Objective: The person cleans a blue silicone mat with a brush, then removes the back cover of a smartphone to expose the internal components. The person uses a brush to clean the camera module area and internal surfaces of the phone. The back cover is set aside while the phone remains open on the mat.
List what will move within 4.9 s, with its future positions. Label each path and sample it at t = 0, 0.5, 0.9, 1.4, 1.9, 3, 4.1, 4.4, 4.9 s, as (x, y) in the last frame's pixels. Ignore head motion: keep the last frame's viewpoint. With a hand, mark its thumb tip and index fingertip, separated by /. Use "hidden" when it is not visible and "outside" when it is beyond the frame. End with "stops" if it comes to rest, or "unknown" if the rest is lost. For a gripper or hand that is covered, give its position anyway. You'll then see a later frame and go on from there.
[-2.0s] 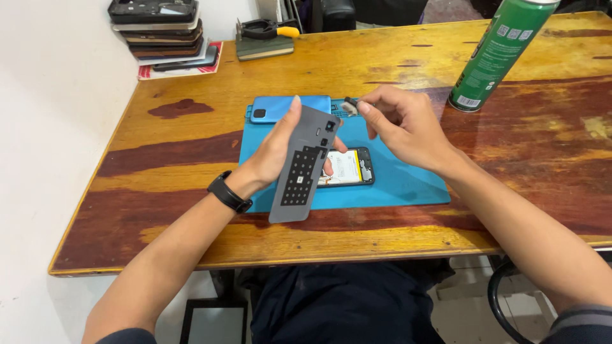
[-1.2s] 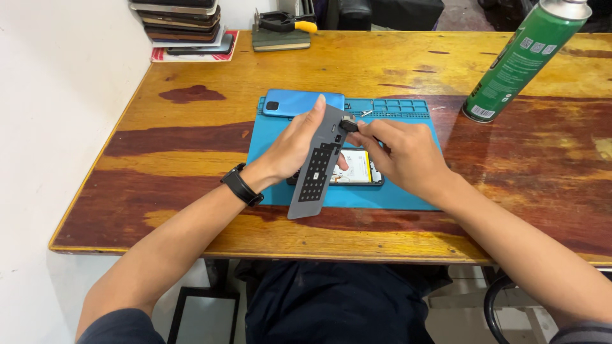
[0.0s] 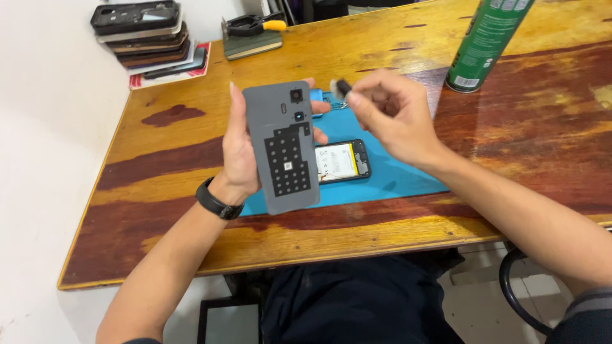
small black cleaning brush: (363, 105) (326, 123) (320, 139) (354, 140) (321, 136) (344, 149) (340, 137) (341, 132) (328, 137)
left hand: (226, 87)/(311, 84) (233, 85)/(305, 81) (253, 92)/(316, 102) (251, 93)/(313, 94) (250, 93)/(310, 106) (253, 98)/(315, 98) (236, 89)/(303, 85) (236, 89)/(300, 87) (249, 96)/(316, 94)
right hand: (351, 98)/(349, 97) (333, 128)/(306, 105) (322, 142)/(299, 117) (340, 121)/(323, 104) (330, 140)/(300, 118) (334, 142)/(314, 134) (336, 118)/(315, 105) (330, 122)/(315, 102) (333, 140)/(306, 117)

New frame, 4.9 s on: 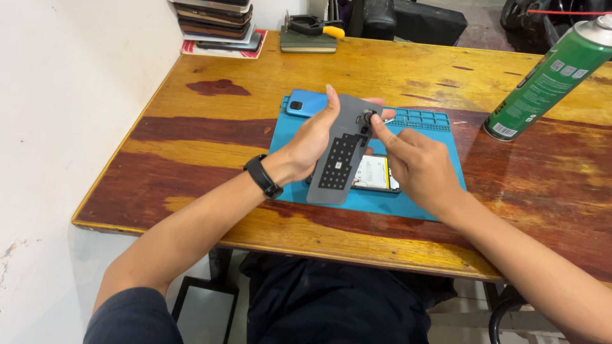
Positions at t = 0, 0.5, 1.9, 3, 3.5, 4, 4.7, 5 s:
dark phone back cover: (343, 150) (340, 151) (379, 90) (376, 90) (382, 81) (383, 80) (341, 116) (342, 114)
small black cleaning brush: (385, 143) (384, 146) (435, 134) (400, 137) (380, 155) (383, 145) (380, 151) (379, 149)
left hand: (329, 85)/(385, 101) (329, 83)/(383, 102) (328, 80)/(344, 90) (350, 104)/(358, 101) (346, 105)/(352, 101) (347, 102)/(353, 102) (315, 109)/(301, 90) (329, 104)/(309, 137)
right hand: (388, 147)/(371, 119) (385, 148)/(367, 123) (416, 101)/(417, 95) (388, 131)/(373, 103) (374, 154)/(351, 128) (381, 149)/(355, 126) (367, 194)/(364, 131) (368, 192)/(375, 143)

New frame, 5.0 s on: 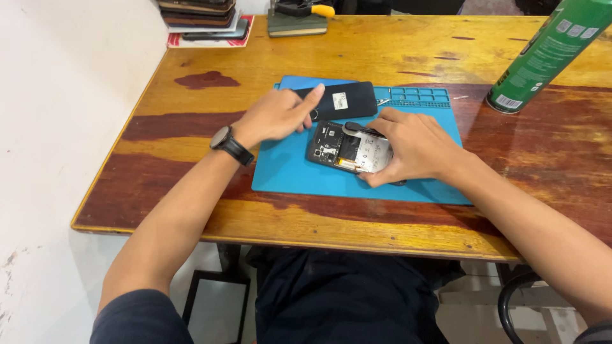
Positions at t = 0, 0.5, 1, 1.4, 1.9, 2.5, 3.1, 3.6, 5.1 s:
small black cleaning brush: (377, 135) (397, 114) (402, 112) (401, 119) (398, 125) (420, 113) (404, 124) stops
opened smartphone with exposed battery: (355, 151) (367, 120) (359, 116) (363, 121) stops
left hand: (322, 91)/(305, 127) (353, 102)/(352, 75) (335, 92)/(366, 85) (336, 90)/(377, 98) (342, 99)/(374, 104) (351, 109)/(377, 95) (345, 99)/(374, 105) (347, 105)/(377, 106) (347, 107)/(374, 109)
right hand: (367, 180)/(373, 128) (364, 131)/(381, 128) (387, 103)/(396, 122) (383, 112)/(398, 124) (378, 117)/(401, 140) (394, 101)/(399, 105) (379, 116)/(391, 118) stops

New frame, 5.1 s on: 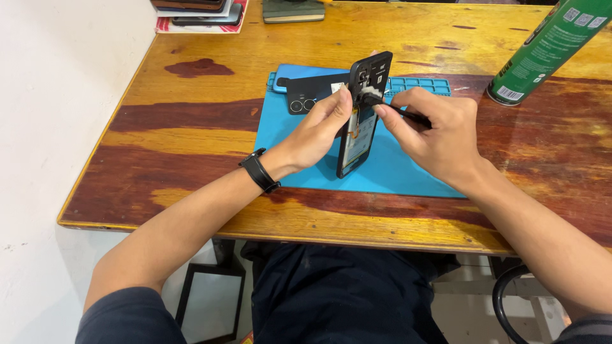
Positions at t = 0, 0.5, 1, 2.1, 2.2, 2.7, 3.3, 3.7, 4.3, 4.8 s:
small black cleaning brush: (407, 114) (421, 107) (420, 110) (422, 109) (422, 108) (419, 111) (434, 105) (439, 122) (432, 121) (417, 107)
opened smartphone with exposed battery: (362, 115) (364, 117) (366, 118) (367, 119) (366, 119) (365, 119) (362, 134) (369, 145) (365, 143) (360, 137)
left hand: (347, 97)/(374, 99) (347, 102)/(374, 106) (353, 103)/(378, 92) (356, 100)/(377, 106) (355, 103)/(379, 87) (355, 103)/(378, 85) (333, 85)/(394, 99) (340, 99)/(402, 122) (340, 100)/(400, 123) (340, 93)/(390, 116)
right hand: (378, 108)/(394, 106) (395, 95)/(407, 99) (393, 97)/(405, 100) (396, 96)/(407, 100) (395, 94)/(409, 102) (393, 99)/(406, 101) (409, 94)/(415, 80) (410, 105)/(415, 100) (403, 102)/(409, 96) (403, 95)/(413, 67)

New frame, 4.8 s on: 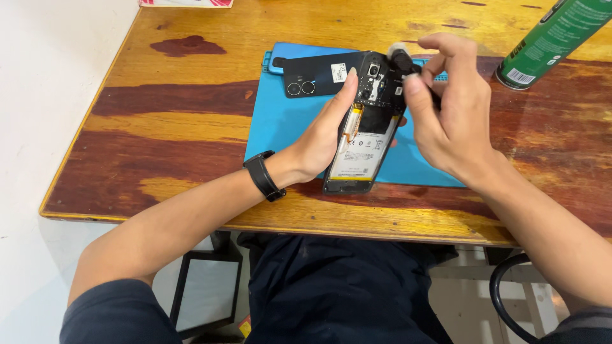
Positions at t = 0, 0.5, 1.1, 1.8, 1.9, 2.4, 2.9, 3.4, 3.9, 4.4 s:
left hand: (345, 74)/(398, 101) (348, 71)/(395, 70) (346, 72)/(395, 93) (350, 73)/(397, 108) (348, 75)/(396, 86) (351, 71)/(402, 97) (350, 74)/(395, 116) (349, 73)/(399, 86) (351, 74)/(398, 112) (351, 77)/(399, 100)
right hand: (414, 78)/(428, 46) (400, 77)/(404, 79) (394, 81)/(402, 77) (403, 71)/(411, 83) (403, 73)/(413, 83) (398, 75)/(408, 84) (400, 69)/(408, 77) (398, 77)/(406, 80) (406, 72)/(411, 75) (399, 75)/(406, 78)

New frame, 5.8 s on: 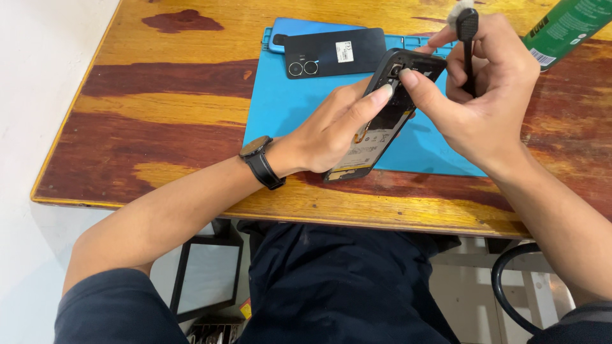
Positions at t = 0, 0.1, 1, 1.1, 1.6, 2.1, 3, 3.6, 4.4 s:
small black cleaning brush: (469, 62) (468, 63) (467, 62) (466, 63) (458, 71) (458, 67) (437, 84) (453, 68) (440, 75)
opened smartphone with exposed battery: (384, 117) (384, 117) (385, 116) (384, 115) (373, 115) (374, 114) (371, 114) (371, 111) (369, 109)
left hand: (381, 89)/(408, 91) (379, 91)/(406, 91) (367, 81)/(397, 100) (368, 75)/(401, 112) (369, 70)/(406, 89) (377, 72)/(404, 88) (382, 76)/(402, 85) (374, 67)/(402, 90) (352, 60)/(395, 93)
right hand: (408, 75)/(441, 36) (408, 76)/(443, 38) (406, 74)/(441, 41) (406, 77)/(442, 45) (418, 68)/(429, 48) (448, 44)/(444, 60) (405, 63)/(421, 72) (420, 55)/(438, 66) (412, 59)/(433, 73)

